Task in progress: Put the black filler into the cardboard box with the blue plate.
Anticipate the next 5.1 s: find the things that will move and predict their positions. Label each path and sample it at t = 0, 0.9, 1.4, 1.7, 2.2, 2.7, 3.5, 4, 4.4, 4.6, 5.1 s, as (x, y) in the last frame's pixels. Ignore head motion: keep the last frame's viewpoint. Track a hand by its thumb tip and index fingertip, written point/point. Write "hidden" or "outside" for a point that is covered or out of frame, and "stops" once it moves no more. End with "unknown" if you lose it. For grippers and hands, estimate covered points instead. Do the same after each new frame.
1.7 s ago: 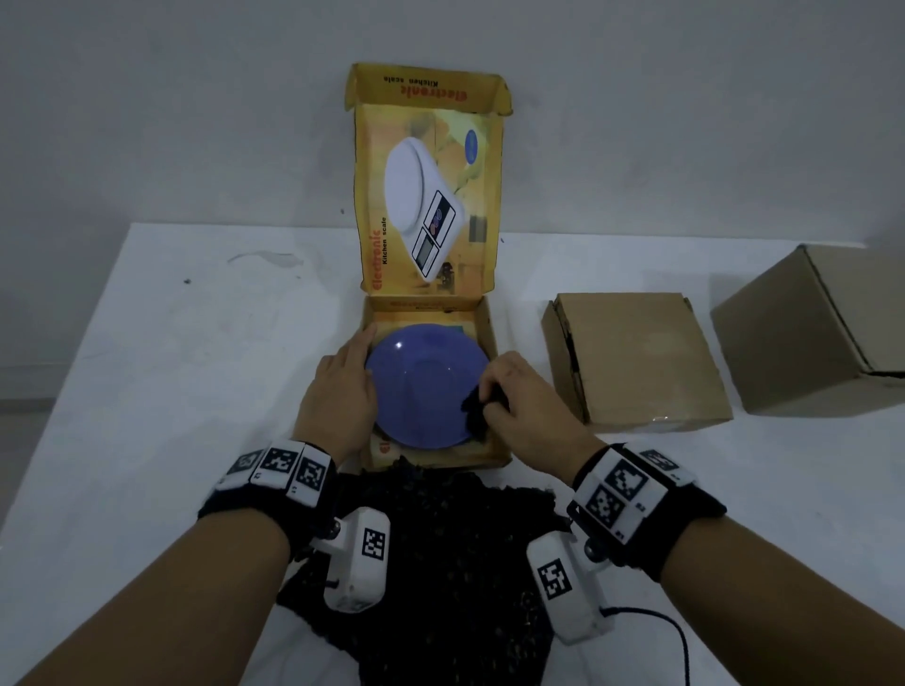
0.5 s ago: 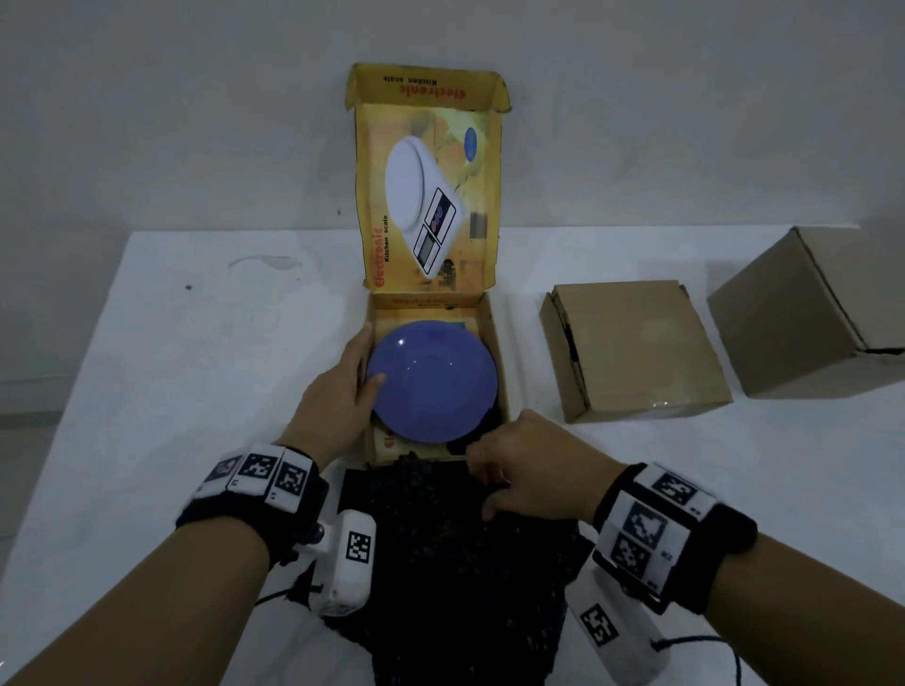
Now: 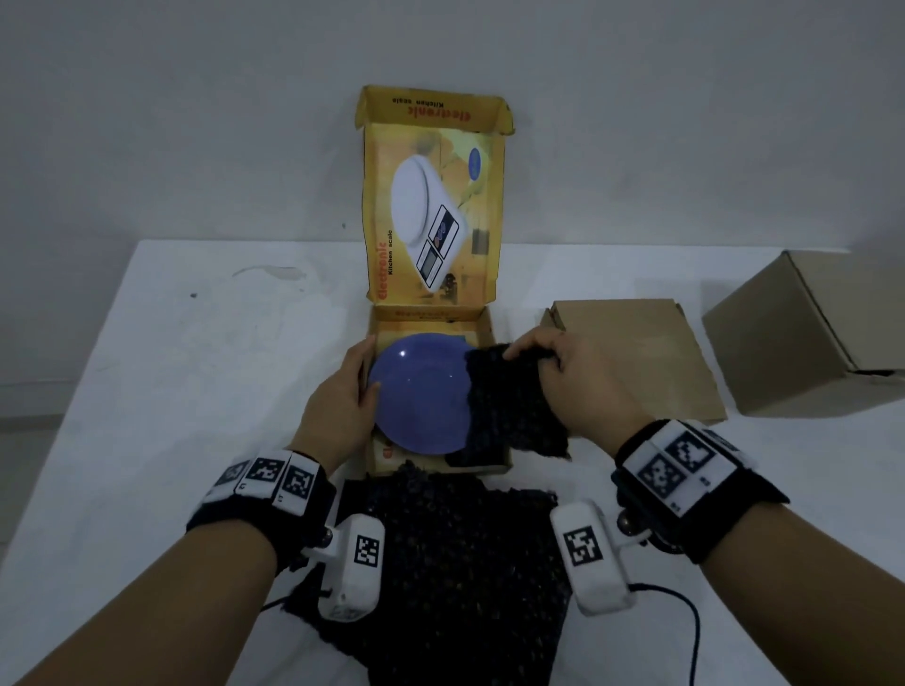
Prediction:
black bubble wrap piece: (512, 402) (463, 324) (455, 326) (443, 325) (447, 323) (461, 329) stops
black bubble wrap piece: hidden hidden hidden hidden hidden (452, 518) (508, 385) (518, 354) (394, 447) (388, 446) (387, 455)
left hand: (387, 378)/(374, 336) (388, 369)/(390, 342) (385, 371)/(386, 341) (386, 369)/(385, 341) (384, 370)/(383, 342) (384, 379)/(373, 335) (387, 383)/(371, 337) (384, 377)/(368, 335) (368, 371)/(369, 338) stops
right hand: (548, 355)/(511, 356) (470, 358)/(461, 334) (470, 337)/(472, 347) (466, 336)/(460, 337) (467, 375)/(453, 329) (468, 565)/(443, 505) (500, 373)/(523, 368) (489, 368)/(505, 338) (407, 444)/(389, 427) (384, 444)/(382, 429) (381, 443)/(380, 448)

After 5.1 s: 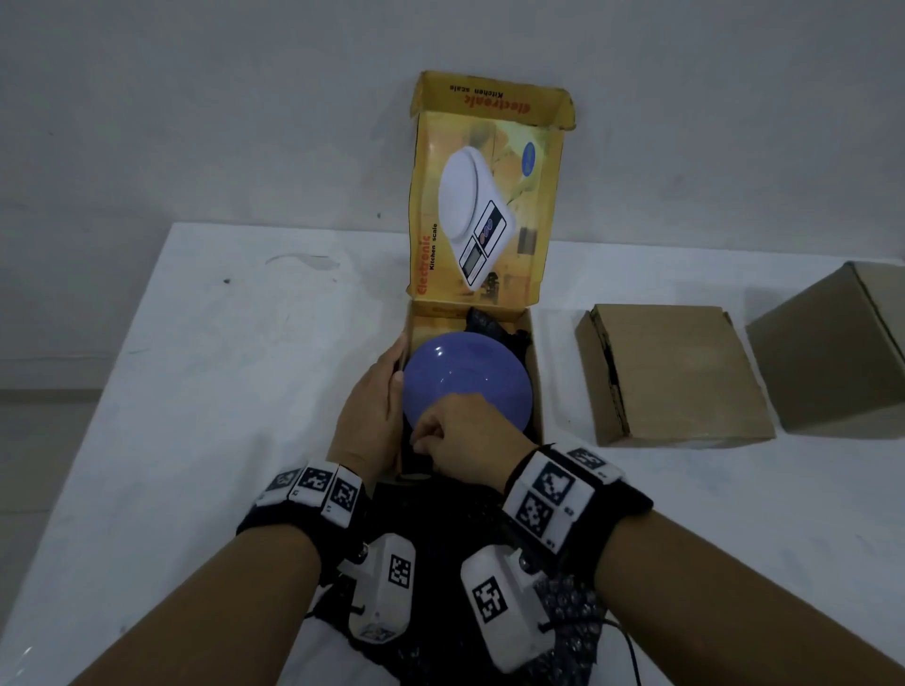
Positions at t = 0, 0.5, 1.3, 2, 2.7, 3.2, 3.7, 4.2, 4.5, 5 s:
black bubble wrap piece: hidden hidden (539, 399) (549, 366) (479, 420) (483, 447) (492, 461) (490, 467) (473, 454) (507, 468)
left hand: (405, 367)/(404, 334) (406, 370)/(405, 334) (406, 369)/(403, 334) (402, 370)/(404, 334) (405, 368)/(405, 332) (412, 387)/(402, 333) (412, 387)/(401, 333) (413, 385)/(401, 333) (409, 366)/(404, 335) (409, 368)/(404, 336)
right hand: (414, 443)/(412, 448) (470, 468)/(478, 444) (595, 387)/(579, 369) (516, 363)/(541, 378) (490, 445)/(455, 433) (483, 454)/(464, 416) (502, 451)/(475, 456) (495, 462)/(494, 459) (434, 466)/(452, 455) (485, 445)/(491, 439)

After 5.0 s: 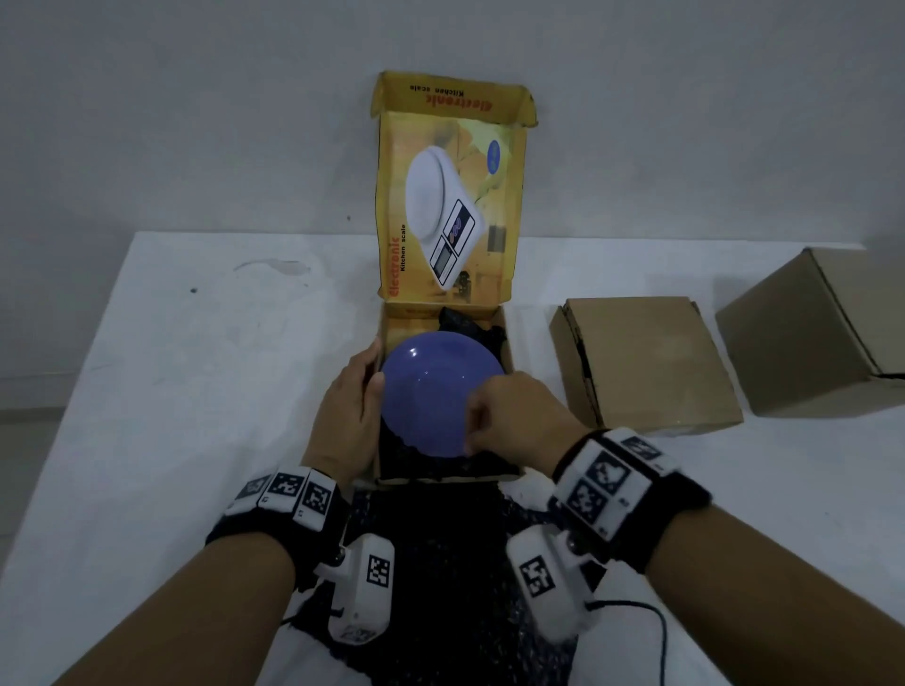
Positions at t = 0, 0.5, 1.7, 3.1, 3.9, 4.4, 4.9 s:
black bubble wrap piece: hidden hidden (516, 377) (395, 324) (406, 322) stops
black bubble wrap piece: hidden hidden hidden hidden (497, 560) (499, 531) (490, 298)
right hand: (461, 444)/(467, 437) (482, 444)/(473, 448) (536, 347)/(542, 343) (394, 327)/(388, 335) (459, 520)/(444, 498) (499, 495)/(497, 484) (503, 321)/(496, 298)

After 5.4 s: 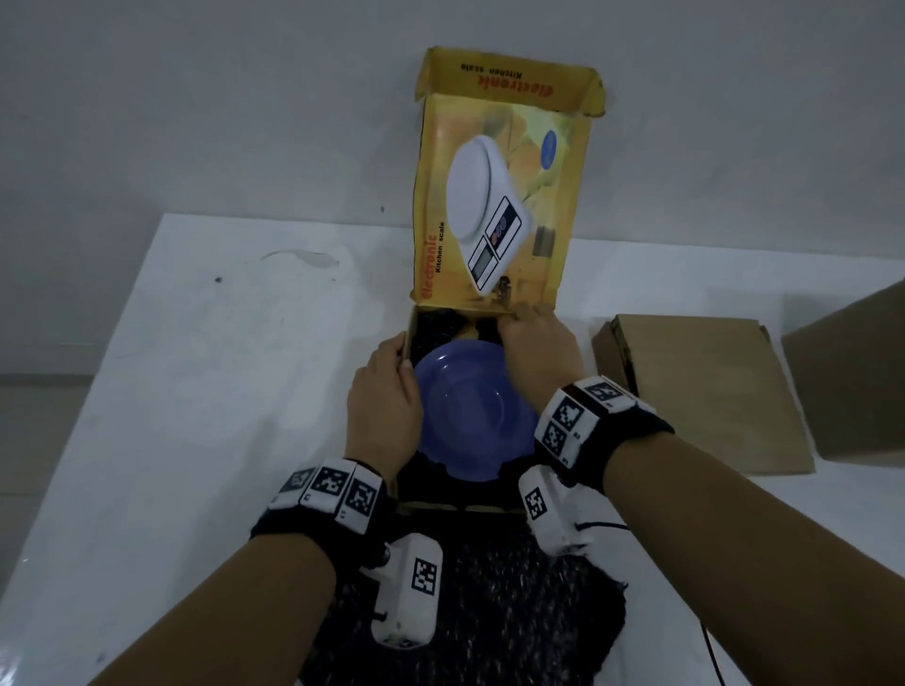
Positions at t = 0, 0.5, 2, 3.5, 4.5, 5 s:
black bubble wrap piece: (503, 327) (497, 328) (528, 330) stops
black bubble wrap piece: hidden hidden (480, 487) (438, 332) stops
right hand: (521, 336)/(506, 327) (517, 351)/(502, 336) (546, 461)/(533, 476) (468, 328)/(458, 321) (460, 340)/(445, 329) (445, 346)/(427, 334)

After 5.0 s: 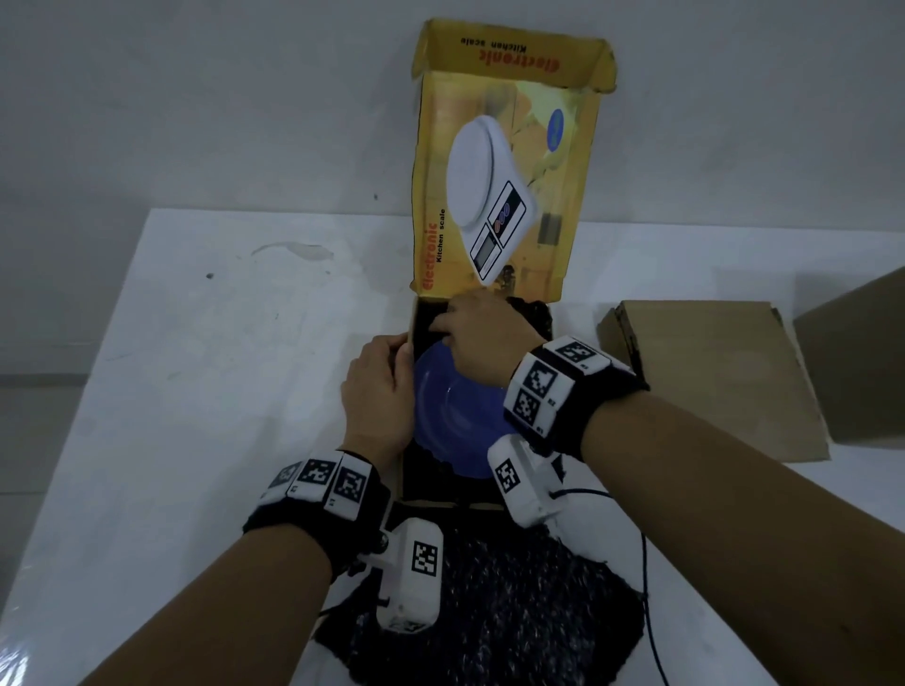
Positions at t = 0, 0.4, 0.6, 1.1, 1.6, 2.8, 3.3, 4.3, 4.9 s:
black bubble wrap piece: (436, 320) (457, 319) (457, 319) (457, 319) (457, 319) hidden hidden hidden hidden
black bubble wrap sheet: hidden hidden hidden hidden (472, 615) (479, 396) (483, 402) (505, 390) (505, 390)
black bubble wrap sheet: hidden hidden hidden hidden hidden (471, 591) (471, 591) (522, 493) (467, 410)
left hand: (403, 346)/(409, 344) (405, 347)/(408, 344) (405, 347)/(408, 346) (408, 345)/(409, 340) (411, 403)/(413, 364) (406, 403)/(407, 366) (410, 404)/(412, 368) (402, 408)/(407, 371) (406, 402)/(414, 369)
right hand: (448, 336)/(429, 325) (517, 355)/(499, 318) (517, 361)/(494, 308) (535, 369)/(510, 330) (492, 624)/(470, 547) (452, 437)/(460, 365) (455, 418)/(464, 360) (563, 491)/(549, 482) (443, 431)/(430, 375)

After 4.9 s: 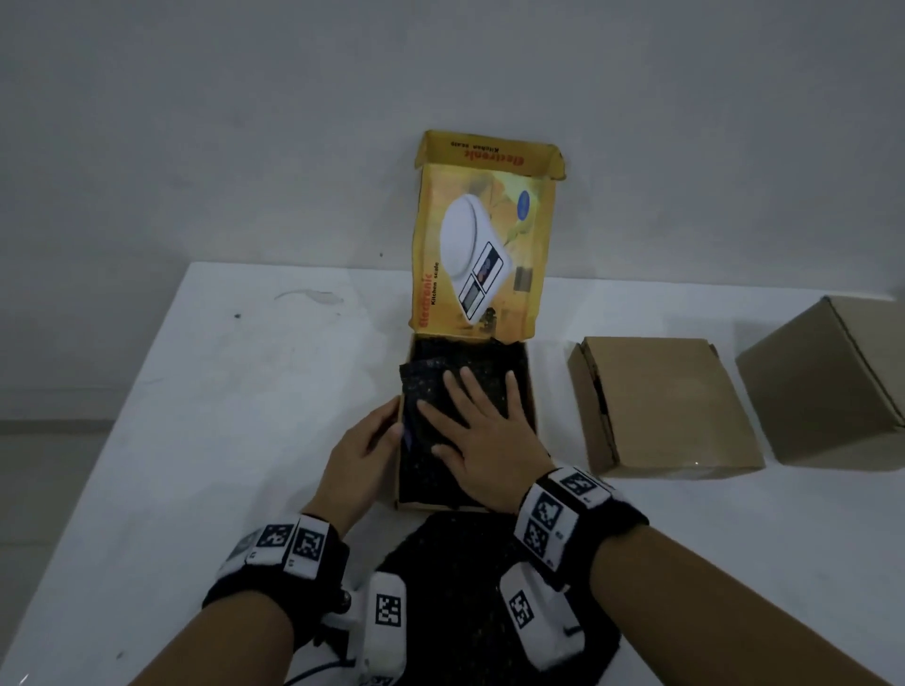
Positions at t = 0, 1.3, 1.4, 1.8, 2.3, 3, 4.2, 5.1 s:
black bubble wrap sheet: (452, 424) (469, 414) hidden hidden hidden hidden hidden hidden
large black bubble wrap sheet: (474, 601) (522, 531) (516, 420) (469, 424) (473, 415) (471, 416) (475, 415) (466, 419)
left hand: (401, 419)/(408, 392) (396, 426)/(404, 395) (395, 425)/(404, 397) (383, 409)/(408, 401) (398, 414)/(403, 395) (410, 438)/(433, 374) (435, 409)/(430, 357) (438, 411)/(429, 357)
right hand: (432, 440)/(421, 397) (525, 458)/(538, 452) (571, 346)/(586, 342) (441, 511)/(435, 416) (413, 451)/(424, 387) (487, 385)/(493, 343) (537, 439)/(513, 423) (486, 437)/(488, 371)

